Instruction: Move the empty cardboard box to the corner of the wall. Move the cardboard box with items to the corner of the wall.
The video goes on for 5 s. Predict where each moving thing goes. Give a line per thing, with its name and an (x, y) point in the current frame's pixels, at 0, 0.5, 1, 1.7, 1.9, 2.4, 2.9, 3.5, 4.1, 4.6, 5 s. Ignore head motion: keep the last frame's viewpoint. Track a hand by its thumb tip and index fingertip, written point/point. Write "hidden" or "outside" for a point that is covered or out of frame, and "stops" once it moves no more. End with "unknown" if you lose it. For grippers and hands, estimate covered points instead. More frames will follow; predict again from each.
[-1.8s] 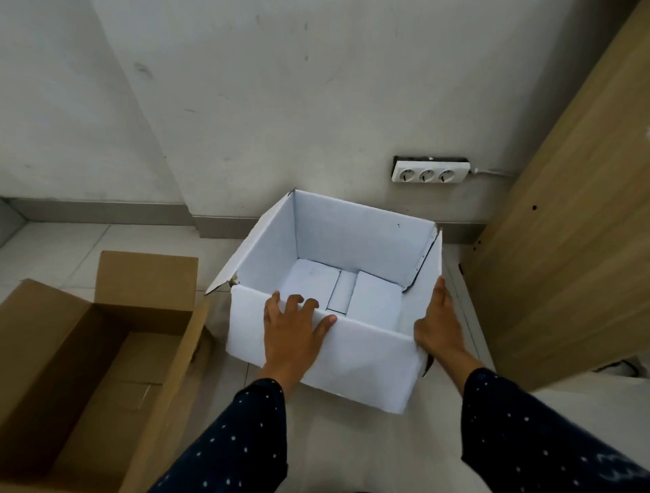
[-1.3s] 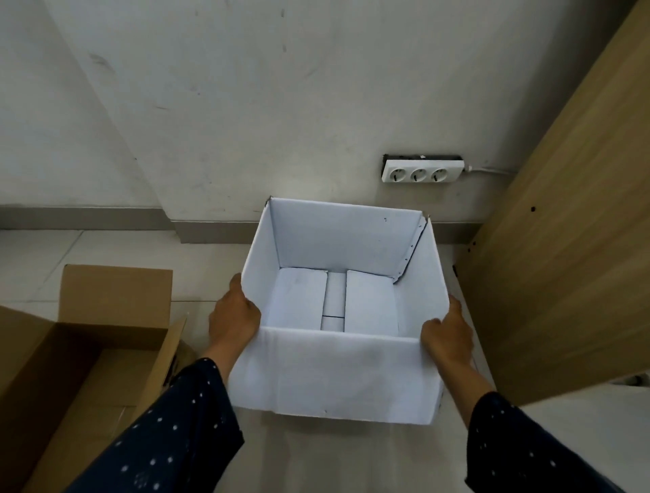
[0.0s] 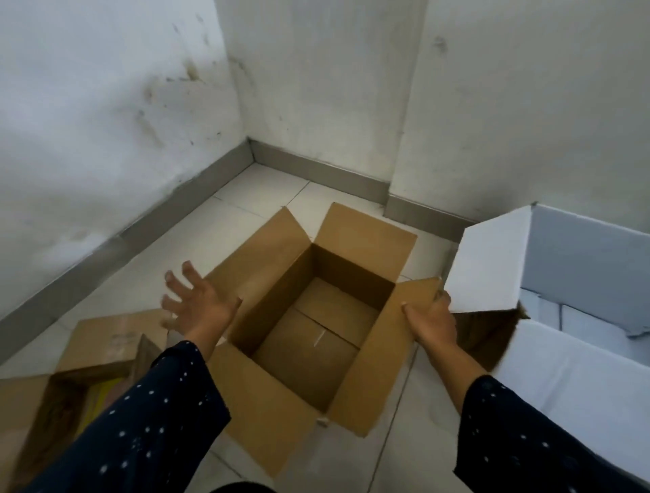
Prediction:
plain brown cardboard box: (313, 325) (322, 289) (325, 287) (356, 262) (371, 253) (359, 245) stops
small taped cardboard box with yellow print inside: (86, 401) (86, 401) (86, 401) (86, 401) (86, 401) (86, 401) (86, 401) (135, 373) (162, 330) (190, 268) (216, 226)
left hand: (243, 301)/(194, 270) (265, 262)/(251, 228) (245, 287)/(214, 272) (296, 232)/(297, 223) (300, 217)/(299, 218) (247, 221)/(231, 215) outside (35, 334)/(38, 325) (73, 367)/(45, 396) (123, 282)/(119, 263) (170, 224)/(153, 213)
right hand: (405, 305)/(429, 296) (397, 302)/(430, 291) (413, 246)/(437, 231) (423, 274)/(431, 268) (435, 272)/(444, 267) (365, 250)/(385, 217) (124, 339)/(156, 299) (175, 328)/(191, 314) (233, 299)/(255, 284) (248, 256)/(252, 248) (238, 221)/(264, 210)

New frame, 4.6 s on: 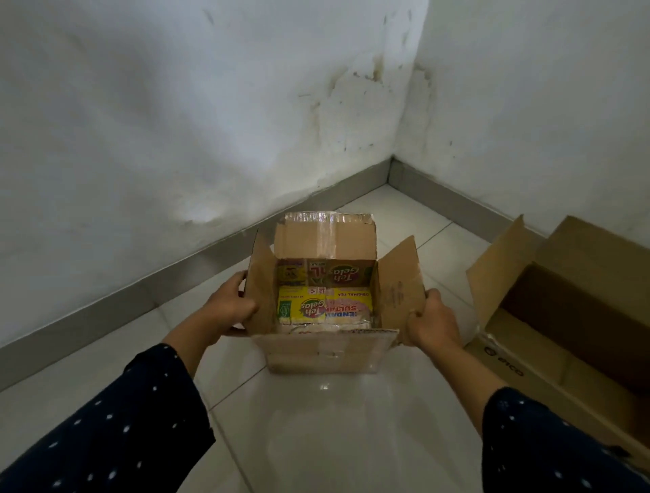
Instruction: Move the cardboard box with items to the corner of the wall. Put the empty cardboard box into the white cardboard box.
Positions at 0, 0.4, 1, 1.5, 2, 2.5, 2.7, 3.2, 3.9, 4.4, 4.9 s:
plain brown cardboard box: (569, 341) (569, 341) (569, 341) (569, 341) (569, 341) (586, 367) (611, 357) outside outside outside outside
small taped cardboard box with yellow print inside: (325, 300) (367, 257) (377, 248) (364, 245) stops
left hand: (258, 301)/(256, 273) (329, 243)/(307, 223) (349, 234)/(326, 211) (481, 218)/(455, 189) (529, 284)/(499, 242) (543, 285)/(536, 285) (573, 259)/(569, 268) outside unknown
right hand: (415, 314)/(422, 304) (413, 263)/(442, 256) (397, 262)/(428, 237) (557, 242)/(586, 207) outside outside outside unknown

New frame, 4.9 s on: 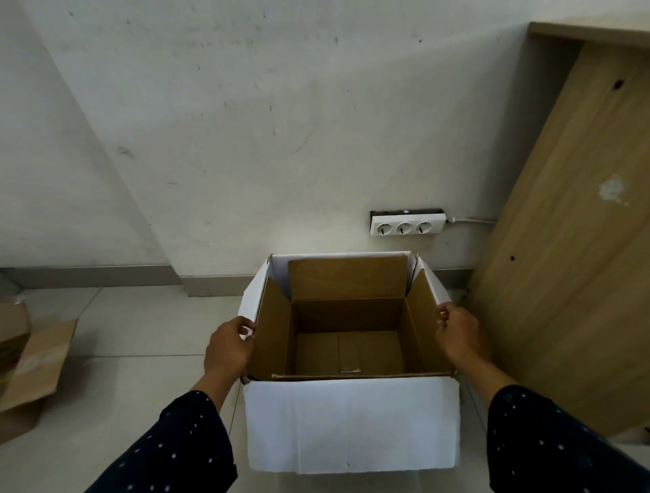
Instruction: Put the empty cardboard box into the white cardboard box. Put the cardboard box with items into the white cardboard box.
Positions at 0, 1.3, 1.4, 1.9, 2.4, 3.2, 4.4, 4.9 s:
white cardboard box: (350, 380) (350, 380) (350, 380) (350, 380) (350, 380) (350, 380) (330, 372) (288, 346)
plain brown cardboard box: (348, 325) hidden hidden hidden (345, 314) (345, 314) (345, 314) (307, 294)
small taped cardboard box with yellow print inside: (18, 371) (18, 371) outside (4, 384) (36, 330) (324, 257) (332, 330) (296, 312)
left hand: (251, 330)/(252, 325) outside outside outside outside (224, 266)/(213, 261) (254, 339)/(237, 305) (217, 317)/(203, 285)
right hand: (437, 320)/(440, 309) outside/(35, 332) (10, 366)/(48, 337) (30, 358)/(52, 352) (73, 304)/(93, 298) (417, 250)/(428, 241) (394, 333)/(422, 303) (348, 311)/(370, 276)

